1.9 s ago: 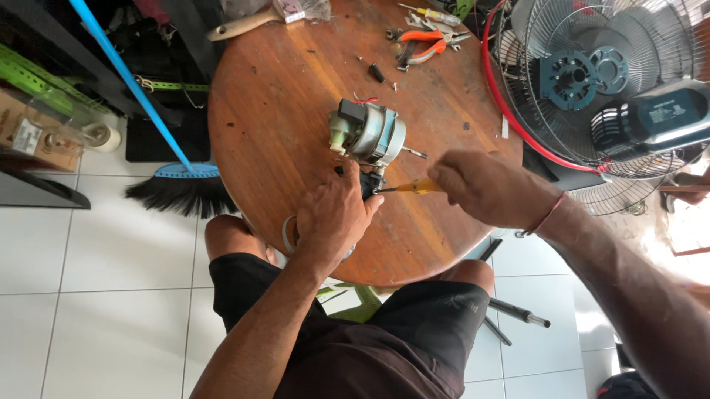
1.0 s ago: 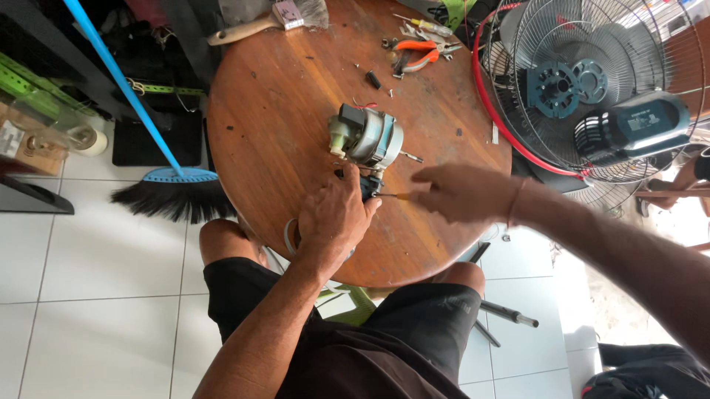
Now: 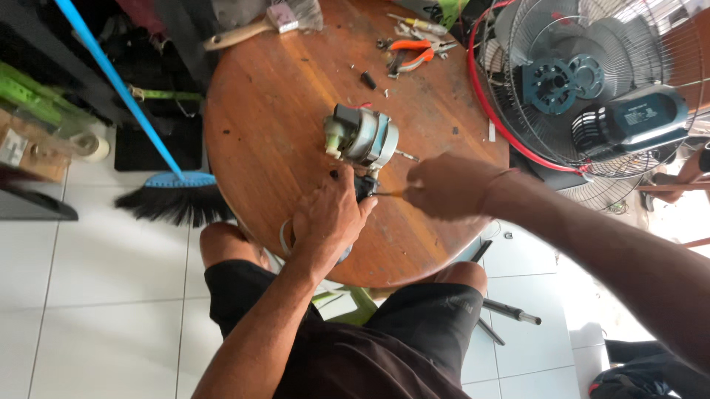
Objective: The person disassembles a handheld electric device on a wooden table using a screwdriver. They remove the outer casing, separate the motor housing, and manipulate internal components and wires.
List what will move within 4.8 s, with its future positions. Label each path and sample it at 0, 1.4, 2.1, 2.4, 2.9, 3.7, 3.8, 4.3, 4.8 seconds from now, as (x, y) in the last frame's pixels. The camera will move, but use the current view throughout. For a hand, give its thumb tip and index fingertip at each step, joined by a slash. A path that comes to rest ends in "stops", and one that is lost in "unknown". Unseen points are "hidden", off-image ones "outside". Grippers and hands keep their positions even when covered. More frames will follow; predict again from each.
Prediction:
yellow-handled screwdriver: (409, 195) (409, 183) (406, 188) (410, 189) (451, 178) hidden hidden hidden (428, 185)
silver fan motor: (364, 136) (364, 136) (364, 136) (364, 136) (364, 136) (357, 127) (358, 129) (352, 127) (341, 108)
black fan neck housing with cord: (364, 190) (361, 190) (361, 189) (360, 190) (355, 194) (323, 232) (324, 236) (306, 246) (338, 236)
left hand: (375, 199)/(342, 172) (375, 198)/(339, 169) (374, 199)/(339, 168) (373, 199)/(338, 168) (369, 210)/(340, 169) (337, 211)/(328, 175) (343, 218)/(330, 185) (333, 231)/(320, 192) (368, 212)/(341, 171)
right hand: (403, 190)/(400, 184) (402, 194)/(404, 173) (398, 193)/(392, 182) (405, 183)/(408, 175) (451, 187)/(463, 181) (373, 165)/(361, 127) (372, 166)/(363, 130) (378, 159)/(363, 121) (373, 126)/(358, 93)

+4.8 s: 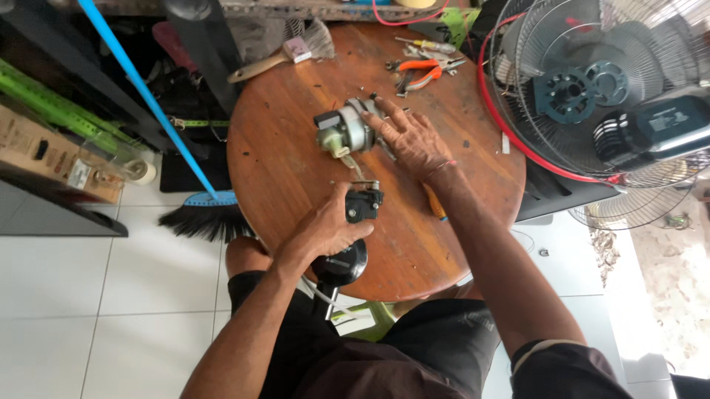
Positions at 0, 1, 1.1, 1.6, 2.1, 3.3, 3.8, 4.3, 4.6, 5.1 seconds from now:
yellow-handled screwdriver: (433, 199) (433, 203) (420, 216) (389, 241) (398, 242) (432, 251) (428, 316) (460, 247) (425, 219) (430, 219)
silver fan motor: (348, 129) (352, 118) (352, 118) (352, 118) (352, 118) (352, 118) (352, 118) (352, 118) (360, 107) (358, 84)
black fan neck housing with cord: (345, 249) (329, 214) (323, 215) (312, 216) (306, 211) (381, 201) (395, 205) (386, 217) (375, 210) (392, 211)
left hand: (372, 226)/(349, 188) (349, 211)/(331, 191) (347, 208)/(332, 184) (334, 193)/(314, 160) (307, 242)/(268, 181) (372, 211)/(393, 208) (399, 217)/(388, 203) (383, 187)/(371, 135) (363, 126)/(362, 83) (367, 83)/(341, 58)
right hand: (382, 144)/(366, 113) (440, 217)/(438, 204) (426, 227)/(426, 214) (394, 257)/(393, 236) (410, 251)/(410, 232) (433, 285)/(443, 257) (446, 331)/(448, 303) (445, 271)/(445, 258) (351, 261)/(398, 218) (395, 258)/(411, 236)

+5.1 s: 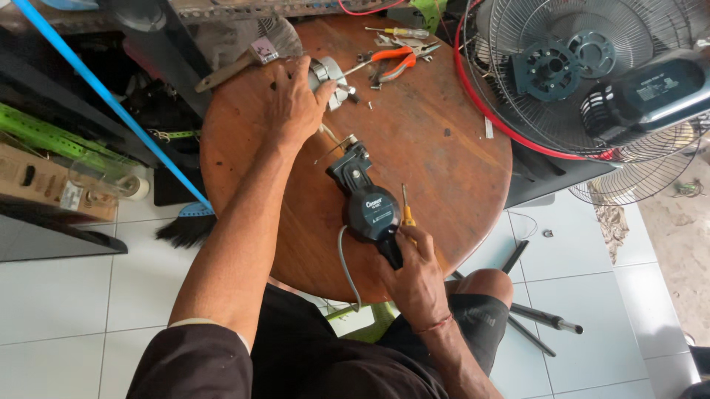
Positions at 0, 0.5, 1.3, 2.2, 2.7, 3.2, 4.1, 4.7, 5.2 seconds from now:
yellow-handled screwdriver: (408, 217) (417, 218) (424, 208) (475, 145) (351, 208) (335, 199) (328, 181) (343, 194) (339, 191)
silver fan motor: (326, 82) (322, 87) (324, 94) (298, 132) (290, 138) (287, 140) stops
black fan neck housing with cord: (372, 211) (379, 210) (393, 200) (416, 148) stops
left hand: (335, 80)/(307, 57) (328, 83)/(307, 63) (323, 89)/(301, 89) (321, 173)/(302, 99) (319, 178)/(295, 123) (321, 170)/(291, 121) (319, 167)/(288, 123) stops
right hand: (379, 258)/(395, 234) (390, 258)/(404, 235) (399, 246)/(416, 224) (452, 174)/(457, 160) (347, 231)/(352, 200) (336, 213)/(337, 187) (336, 209)/(326, 184) (349, 210)/(352, 196) (347, 202)/(348, 190)

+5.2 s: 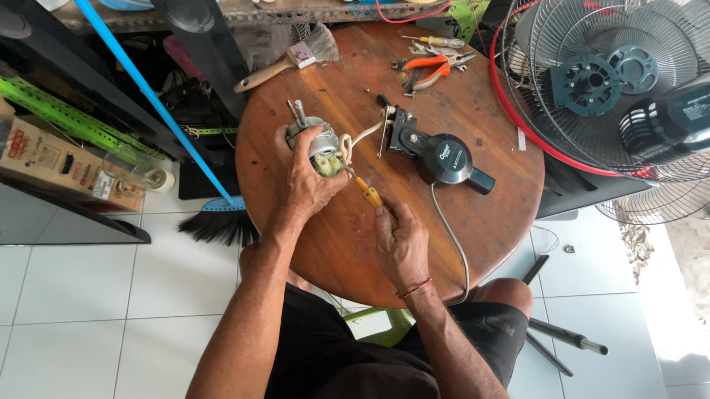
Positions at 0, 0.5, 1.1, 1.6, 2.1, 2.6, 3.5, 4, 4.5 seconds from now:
right hand: (378, 207)/(379, 195) (379, 209)/(380, 197) (360, 216)/(388, 199) (379, 218)/(383, 206) (364, 220)/(389, 199) (376, 222)/(384, 203) (356, 224)/(384, 194) (376, 219)/(393, 188) (376, 220)/(387, 185)

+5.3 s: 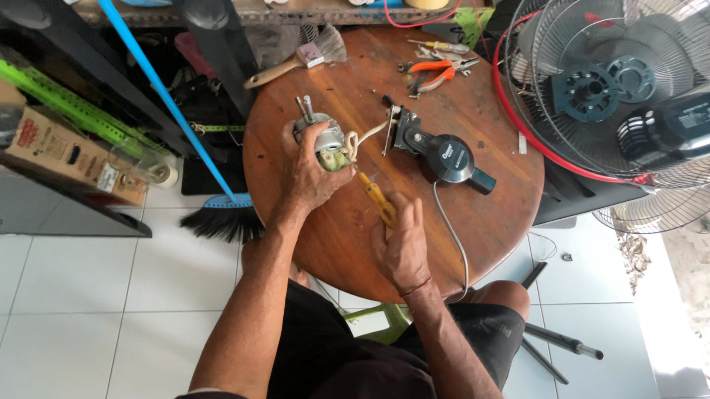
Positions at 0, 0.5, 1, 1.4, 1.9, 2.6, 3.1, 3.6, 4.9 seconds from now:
yellow-handled screwdriver: (376, 195) (376, 195) (375, 194) (373, 192) (370, 194) (371, 155) (361, 151) (375, 163) (374, 183)
silver fan motor: (324, 140) (324, 140) (323, 140) (323, 140) (321, 141) (322, 139) (323, 139) (324, 129) (341, 121)
left hand: (353, 167)/(326, 123) (353, 170)/(326, 125) (351, 171)/(325, 126) (353, 172)/(325, 127) (352, 170)/(325, 125) (357, 172)/(326, 128) (355, 170)/(329, 121) (349, 160)/(320, 103) (388, 102)/(388, 104)
right hand: (376, 218)/(385, 191) (369, 215)/(389, 190) (383, 210)/(390, 188) (383, 210)/(386, 189) (381, 209)/(388, 186) (369, 168)/(370, 149) (368, 170)/(378, 167) (370, 180)/(378, 173) (366, 188)/(370, 177)

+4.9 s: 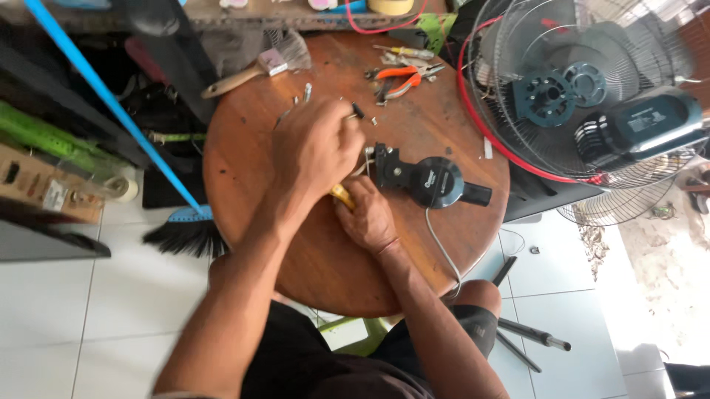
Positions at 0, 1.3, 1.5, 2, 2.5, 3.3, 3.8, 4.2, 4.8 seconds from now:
yellow-handled screwdriver: (342, 195) (477, 201) (421, 258) (393, 262) (426, 253) (420, 249) (439, 250) (427, 231) (414, 220)
black fan neck housing with cord: (435, 182) (431, 202) (438, 243) (393, 233) (389, 215) (412, 230) (415, 222) (412, 217) (409, 219)
left hand: (349, 116)/(349, 119) (394, 251)/(365, 208) (381, 219)/(358, 192) (398, 220)/(347, 166) (379, 205)/(339, 170) (391, 219)/(390, 188) (392, 208)/(375, 166) stops
right hand: (334, 200)/(338, 189) (452, 210)/(463, 210) (418, 251)/(424, 250) (388, 264)/(396, 256) (429, 276)/(439, 252) (417, 273)/(436, 254) (441, 272)/(465, 259) (423, 249)/(446, 231) (413, 235)/(426, 219)

